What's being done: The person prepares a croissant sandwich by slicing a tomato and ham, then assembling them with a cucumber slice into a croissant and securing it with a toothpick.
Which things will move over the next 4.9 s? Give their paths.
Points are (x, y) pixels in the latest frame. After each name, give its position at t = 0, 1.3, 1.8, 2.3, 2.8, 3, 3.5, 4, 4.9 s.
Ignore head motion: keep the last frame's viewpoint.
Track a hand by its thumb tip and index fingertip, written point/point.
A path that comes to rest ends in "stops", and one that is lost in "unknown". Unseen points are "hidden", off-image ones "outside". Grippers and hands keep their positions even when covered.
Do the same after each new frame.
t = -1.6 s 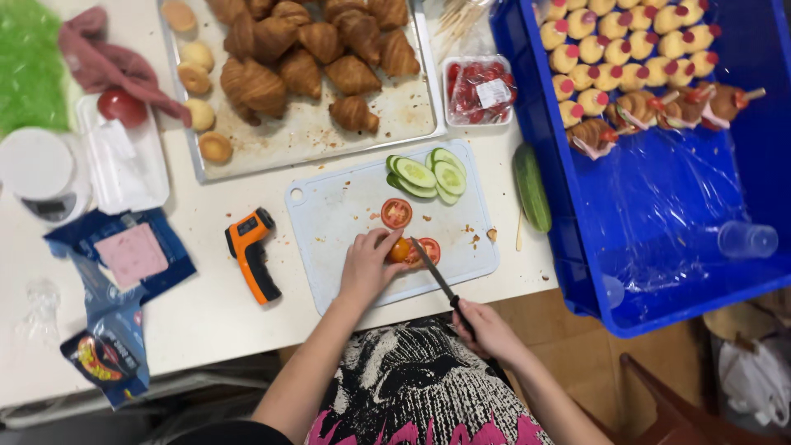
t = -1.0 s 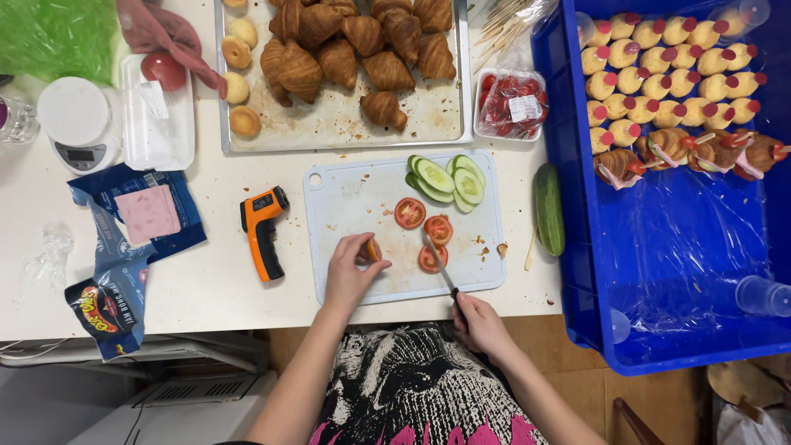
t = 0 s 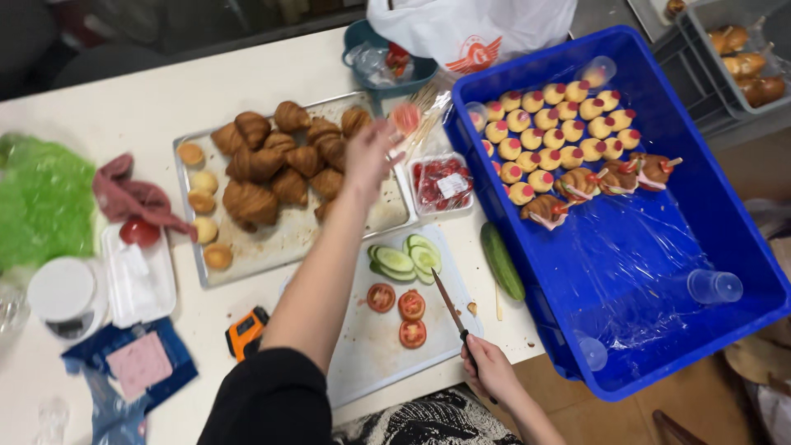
black-handled knife: (457, 321) (454, 246) (454, 246) (454, 246) (454, 246) (454, 246) (459, 249) (472, 269) (383, 343)
round tomato slice: (381, 297) (388, 306) (390, 322) (387, 314) (335, 299) (325, 300) stops
red cherry tomato: hidden hidden hidden hidden hidden hidden hidden (380, 184) (358, 318)
left hand: (387, 129)/(387, 126) (379, 304)/(381, 300) (380, 317)/(387, 301) (380, 316)/(386, 301) (330, 303)/(316, 287) (349, 273)/(343, 257) (417, 173)/(425, 156) (387, 194)/(380, 173) (358, 329)/(354, 314)
right hand: (469, 338)/(464, 357) (405, 300)/(397, 296) (406, 313)/(394, 306) (406, 305)/(396, 297) (392, 266)/(391, 247) (440, 220)/(443, 206) (466, 291)/(473, 266) (479, 305)/(486, 277) (398, 368)/(390, 376)

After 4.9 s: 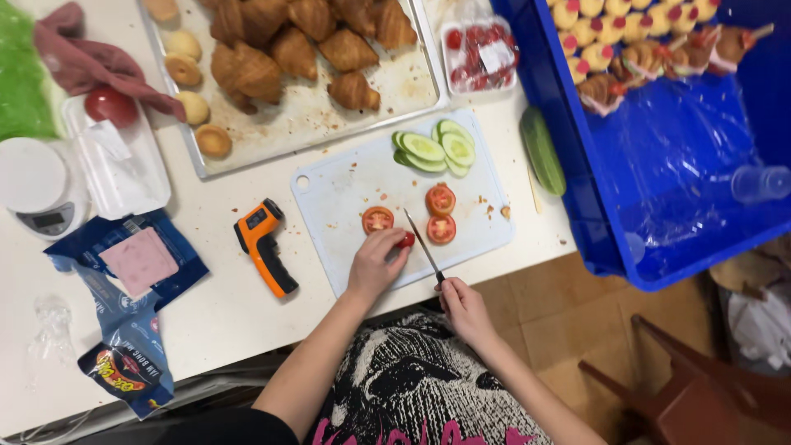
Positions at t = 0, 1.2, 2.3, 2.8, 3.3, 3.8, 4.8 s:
black-handled knife: (433, 262) (439, 220) (482, 171) (491, 149) (509, 159) outside (433, 244)
red cherry tomato: (407, 239) (420, 253) (420, 209) (415, 225) hidden hidden (411, 233)
left hand: (407, 249)/(402, 234) (416, 266)/(414, 250) (410, 211)/(419, 198) (406, 219)/(409, 214) (381, 219)/(367, 205) (427, 219)/(421, 209) (414, 243)/(408, 224)
right hand: (445, 286)/(436, 294) (432, 255)/(427, 251) (467, 204)/(463, 200) (472, 184)/(474, 183) (485, 193)/(484, 190) outside (444, 270)/(428, 265)

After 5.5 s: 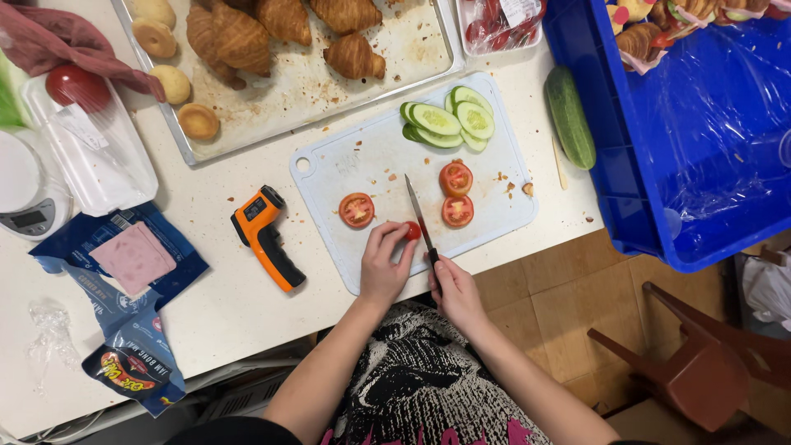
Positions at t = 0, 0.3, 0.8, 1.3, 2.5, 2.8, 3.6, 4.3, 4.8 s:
black-handled knife: (428, 241) (429, 238) (428, 244) (428, 246) (424, 245) (441, 282) (423, 258) stops
right hand: (439, 265)/(423, 258) (440, 264)/(425, 255) (440, 268)/(431, 259) (439, 270)/(434, 259) (434, 267)/(430, 260) (454, 309)/(452, 297) (432, 281)/(428, 270) stops

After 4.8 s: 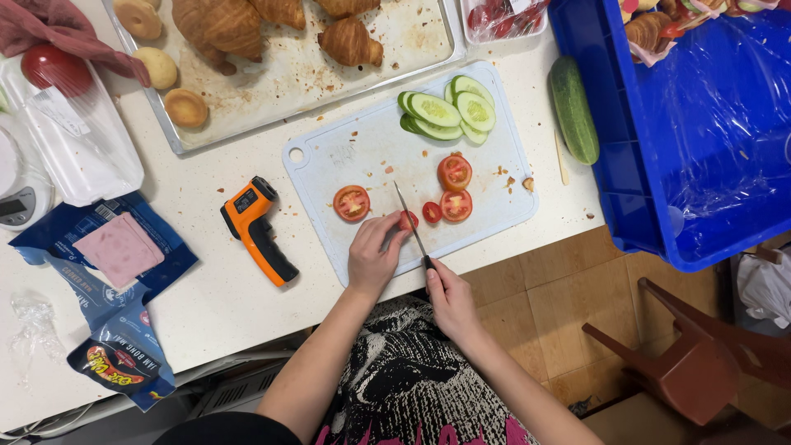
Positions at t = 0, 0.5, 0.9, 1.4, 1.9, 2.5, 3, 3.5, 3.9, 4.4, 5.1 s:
black-handled knife: (421, 247) (421, 248) (422, 248) (418, 241) (440, 291) (473, 246) (466, 217) (451, 236) (441, 230) stops
red cherry tomato: (408, 220) (409, 220) (410, 220) (409, 219) (415, 228) (413, 218) (384, 147) (379, 138) stops
left hand: (406, 231)/(398, 214) (408, 231)/(398, 215) (408, 232)/(399, 216) (408, 231)/(400, 216) (402, 228)/(394, 214) (420, 225)/(410, 202) (377, 159)/(376, 142) (422, 226)/(423, 209) (425, 223)/(418, 215) (426, 219)/(417, 199) (425, 216)/(417, 200)
right hand: (430, 271)/(429, 260) (431, 271)/(431, 259) (432, 272)/(432, 258) (427, 266)/(426, 255) (451, 317)/(449, 303) (482, 276)/(471, 261) (478, 242)/(466, 231) (461, 263)/(451, 252) (449, 255)/(447, 243) stops

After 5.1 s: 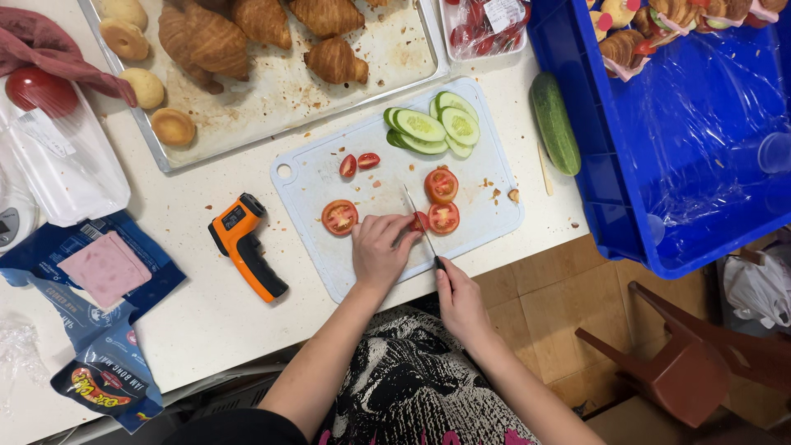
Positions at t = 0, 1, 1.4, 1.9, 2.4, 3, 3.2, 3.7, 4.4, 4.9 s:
black-handled knife: (433, 248) (472, 292) (494, 233) (514, 159) (519, 128) stops
round tomato slice: (340, 218) (340, 218) (340, 218) (345, 221) (350, 224) (443, 223) (455, 225) (461, 224) (430, 196) (401, 176)
cherry tomato half: (419, 221) (420, 221) (410, 215) (371, 174) (373, 161) stops
left hand: (419, 235)/(411, 219) (425, 243)/(409, 206) (417, 231)/(410, 206) (368, 177)/(366, 155) (360, 235)/(329, 213) (433, 242)/(427, 215) (445, 247)/(441, 222) (457, 253)/(455, 241) (401, 224)/(403, 221) (137, 252)/(105, 251)
right hand: (440, 272)/(441, 258) (477, 323)/(466, 309) (504, 265)/(497, 250) (519, 199)/(537, 168) (501, 191)/(504, 167) (460, 225)/(440, 218) (480, 228)/(456, 210) (484, 223)/(463, 212) (445, 200)/(441, 193) (393, 216)/(388, 199)

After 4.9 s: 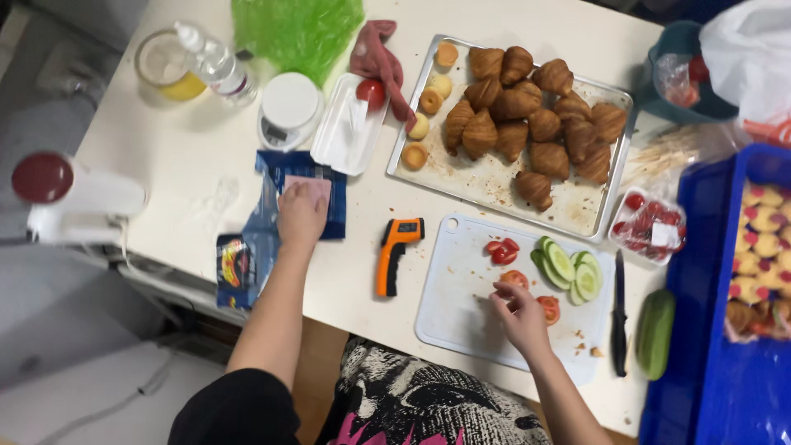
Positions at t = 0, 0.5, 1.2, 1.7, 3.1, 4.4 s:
black-handled knife: (619, 314) (619, 314) (619, 314) (636, 312) (504, 283) (468, 327)
square pink ham slice: (308, 193) (297, 185) (299, 171) (264, 168) (475, 295) (475, 296)
square pink ham slice: hidden hidden hidden (287, 188) (313, 210) (313, 210)
left hand: (322, 196)/(308, 183) (313, 213)/(306, 177) (298, 190)/(298, 179) (255, 176)/(257, 167) (450, 294)/(445, 291) (465, 280)/(457, 275)
right hand: (494, 298)/(496, 285) (492, 304)/(496, 298) (621, 336)/(642, 325) (629, 330)/(640, 328) (496, 307)/(501, 306) (461, 357)/(477, 324)

